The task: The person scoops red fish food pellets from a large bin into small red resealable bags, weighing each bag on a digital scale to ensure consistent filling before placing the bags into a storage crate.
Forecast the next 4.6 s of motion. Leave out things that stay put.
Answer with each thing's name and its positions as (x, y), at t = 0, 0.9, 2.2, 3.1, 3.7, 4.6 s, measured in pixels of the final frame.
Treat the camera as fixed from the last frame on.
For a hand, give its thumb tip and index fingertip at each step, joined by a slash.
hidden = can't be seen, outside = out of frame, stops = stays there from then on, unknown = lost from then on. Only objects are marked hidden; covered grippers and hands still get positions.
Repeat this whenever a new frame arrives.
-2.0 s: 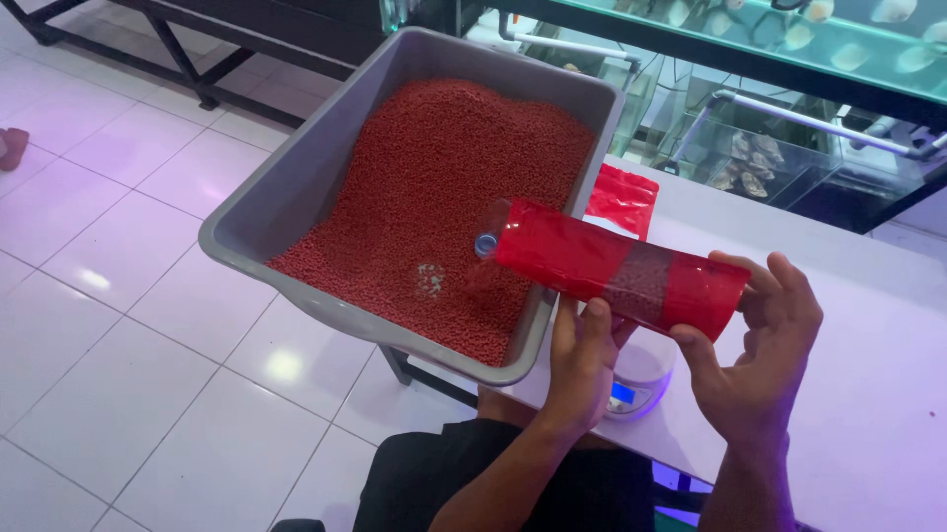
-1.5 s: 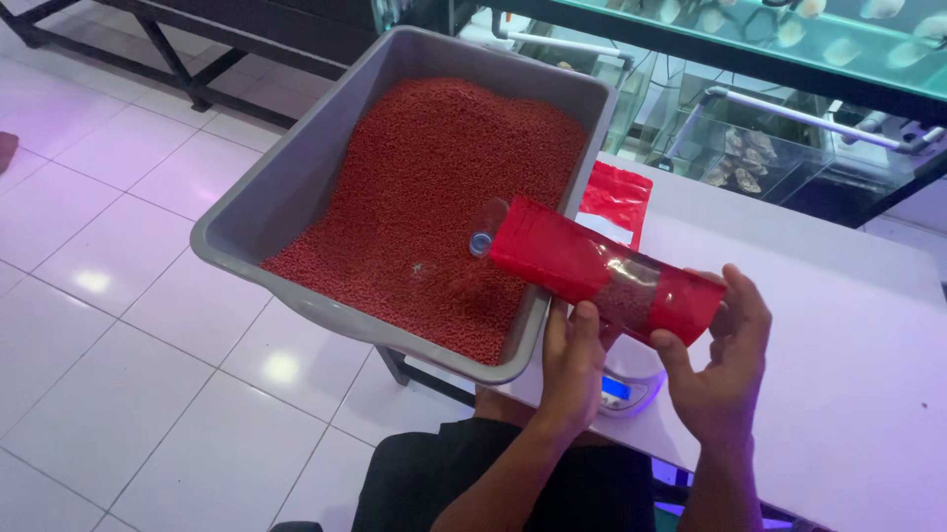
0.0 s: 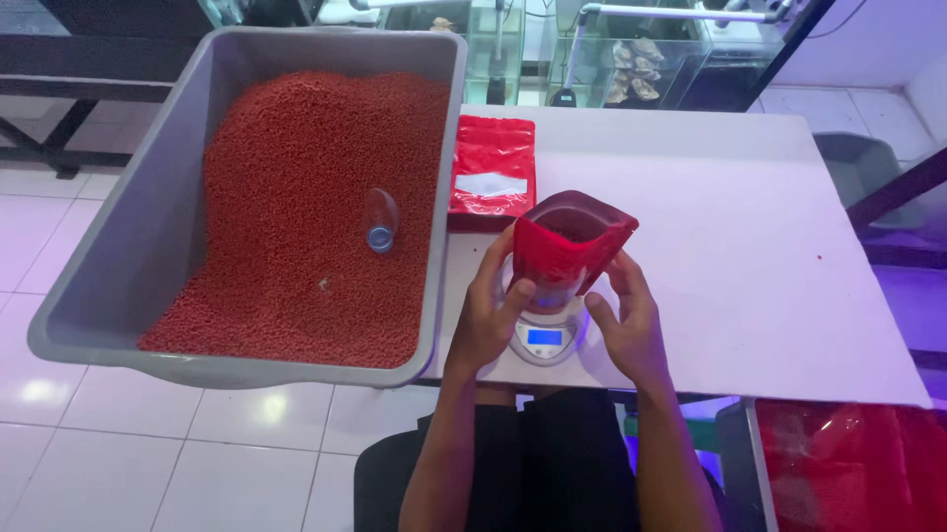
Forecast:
red resealable bag with clear window: (565, 254) (556, 255) (480, 241) (521, 241) (560, 251) (560, 254)
left hand: (538, 281)/(524, 222) (557, 295)/(534, 247) (481, 286)/(480, 239) (506, 270)/(498, 230) (521, 275)/(517, 219) (550, 290)/(516, 221)
right hand: (583, 292)/(603, 242) (554, 316)/(577, 267) (539, 266)/(572, 185) (527, 309)/(564, 242) (552, 298)/(583, 247) (585, 279)/(600, 234)

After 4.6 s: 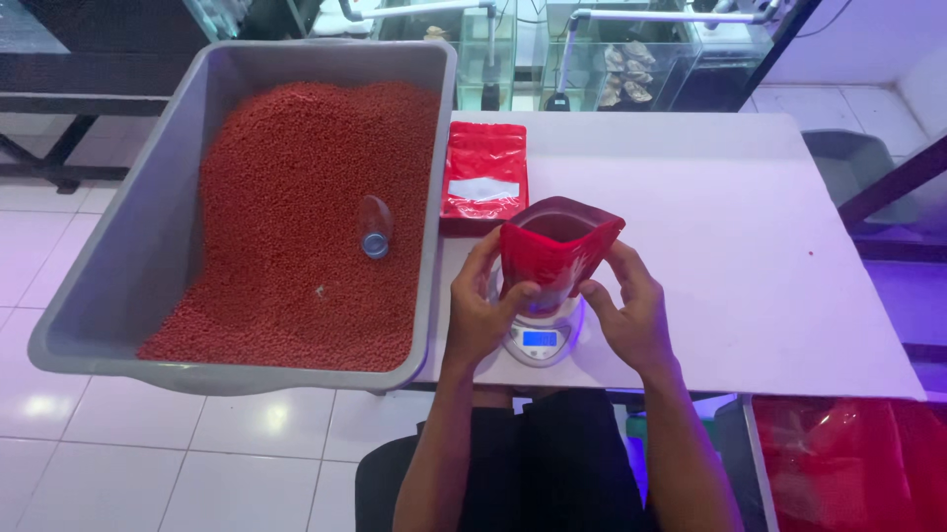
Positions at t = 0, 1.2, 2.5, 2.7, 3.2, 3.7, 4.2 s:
red resealable bag with clear window: (553, 257) (482, 244) (507, 240) (531, 241) (556, 251) stops
left hand: (543, 293)/(509, 226) (477, 287)/(462, 235) (505, 267)/(486, 232) (530, 272)/(516, 234) (551, 282)/(525, 225) (543, 276)/(518, 213) (553, 260)/(536, 222)
right hand: (579, 282)/(593, 236) (556, 277)/(605, 194) (530, 308)/(571, 235) (527, 310)/(573, 243) (549, 304)/(578, 250) (571, 281)/(595, 222) (557, 260)/(569, 226)

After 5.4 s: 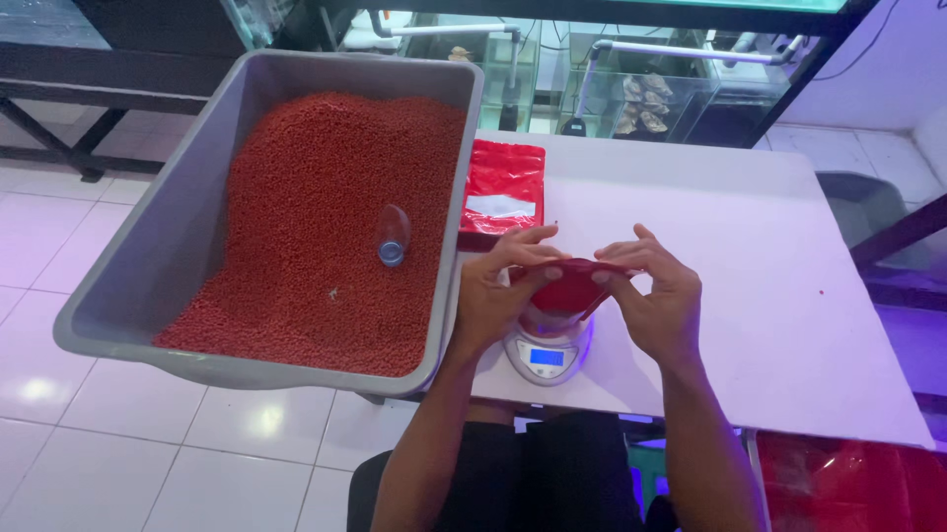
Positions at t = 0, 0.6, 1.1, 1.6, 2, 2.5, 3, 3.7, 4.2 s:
red resealable bag with clear window: (565, 290) (566, 294) (575, 287) (661, 302) (848, 412) outside outside (852, 515) (856, 511)
left hand: (564, 269)/(557, 262) (555, 273)/(548, 260) (572, 309)/(539, 224) (676, 340)/(652, 265) (864, 452)/(817, 367) outside outside/(881, 466) (808, 522)/(822, 493) outside/(826, 496)
right hand: (590, 270)/(601, 266) (605, 271)/(615, 265) (606, 298)/(628, 248) (686, 318)/(704, 292) (891, 434)/(912, 422) outside outside outside/(845, 527) outside/(849, 529)

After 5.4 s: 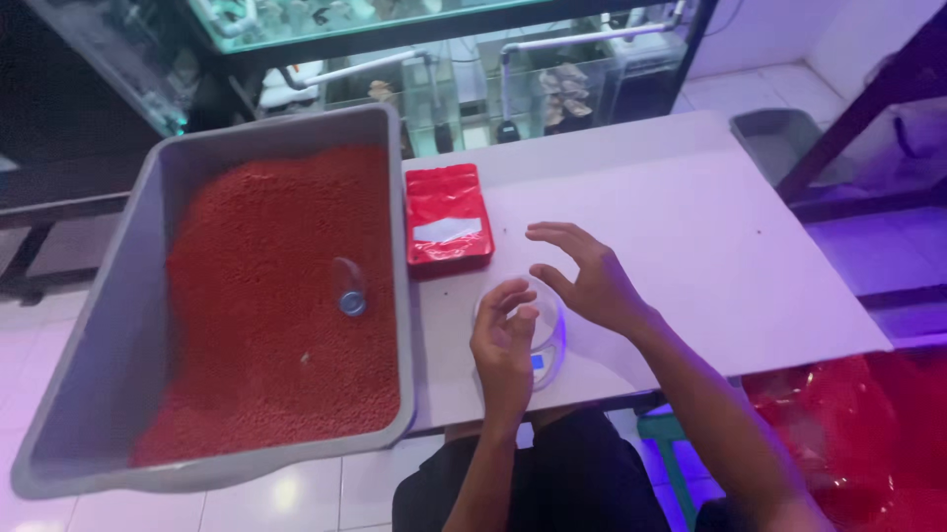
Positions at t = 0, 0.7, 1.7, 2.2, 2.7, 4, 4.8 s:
red resealable bag with clear window: (447, 214) (446, 205) (581, 315) (513, 378) (512, 372) (542, 330) (585, 336)
left hand: (529, 304)/(517, 280) (461, 336)/(460, 316) (530, 374)/(523, 369) (625, 412)/(605, 406) (597, 423)/(577, 408) (655, 391)/(634, 332) (481, 355)/(459, 351)
right hand: (532, 269)/(527, 235) (465, 241)/(465, 238) (600, 363)/(608, 334) (597, 426)/(596, 393) (603, 413)/(597, 414) (637, 416)/(633, 402) (668, 402)/(634, 328)

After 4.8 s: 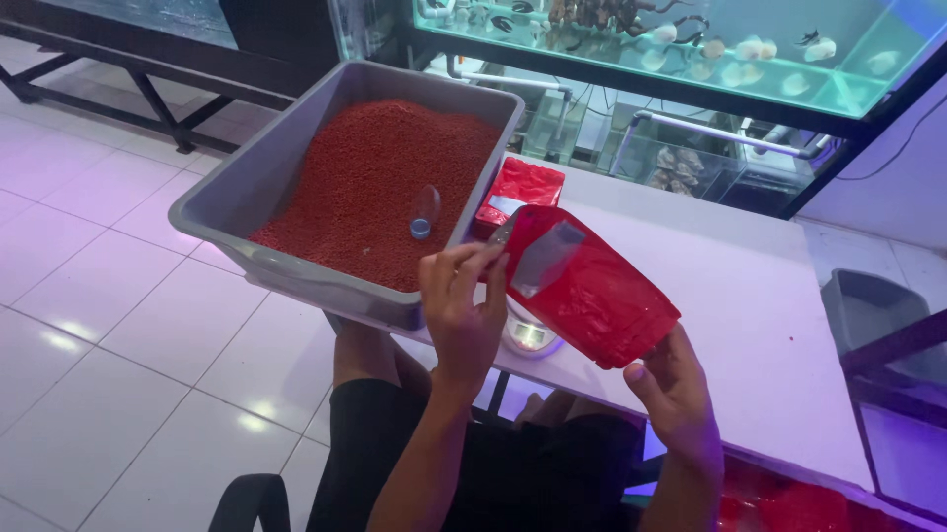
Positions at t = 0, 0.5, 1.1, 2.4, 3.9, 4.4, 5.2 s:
red resealable bag with clear window: (587, 285) (585, 297) (453, 236) (310, 171) (333, 183) (330, 182) (326, 180)
clear plastic scoop with blue cap: (425, 213) (425, 213) hidden hidden (396, 137) (359, 92) (389, 249)
left hand: (506, 259)/(494, 245) (488, 285)/(486, 284) (465, 297)/(431, 208) (342, 178)/(298, 128) (359, 215)/(320, 148) (358, 210)/(322, 146) (354, 203)/(315, 140)
right hand: (628, 357)/(629, 304) (647, 338)/(646, 307) (494, 298)/(487, 249) (422, 240)/(425, 242) (408, 118)/(425, 135) (388, 90)/(374, 89) (418, 256)/(411, 256)

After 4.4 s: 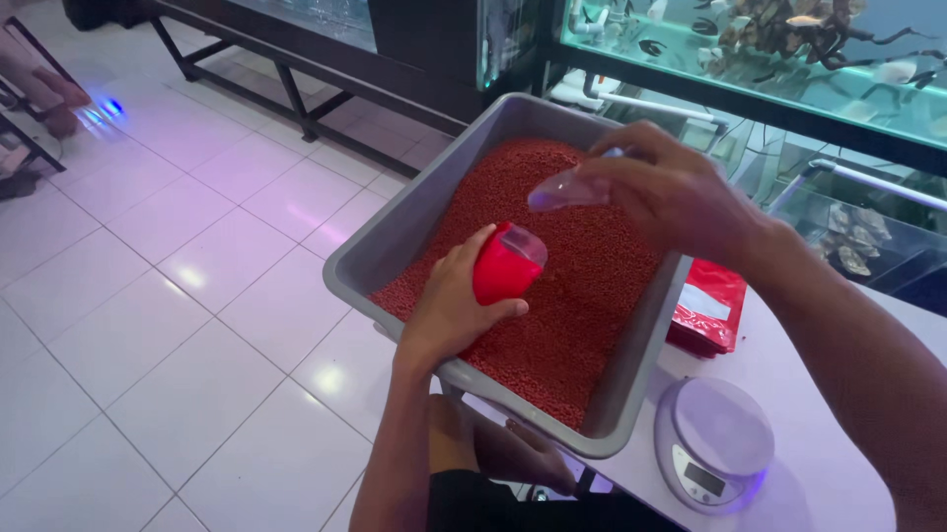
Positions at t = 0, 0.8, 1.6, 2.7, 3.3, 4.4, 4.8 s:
clear plastic scoop with blue cap: (574, 188) (534, 332) (598, 214) hidden (592, 299) (568, 213) (555, 351)
right hand: (602, 180)/(582, 175) (560, 339)/(550, 336) (625, 198)/(606, 192) (591, 251)/(594, 259) (585, 305)/(594, 301) (587, 232)/(575, 189) (574, 363)/(569, 350)

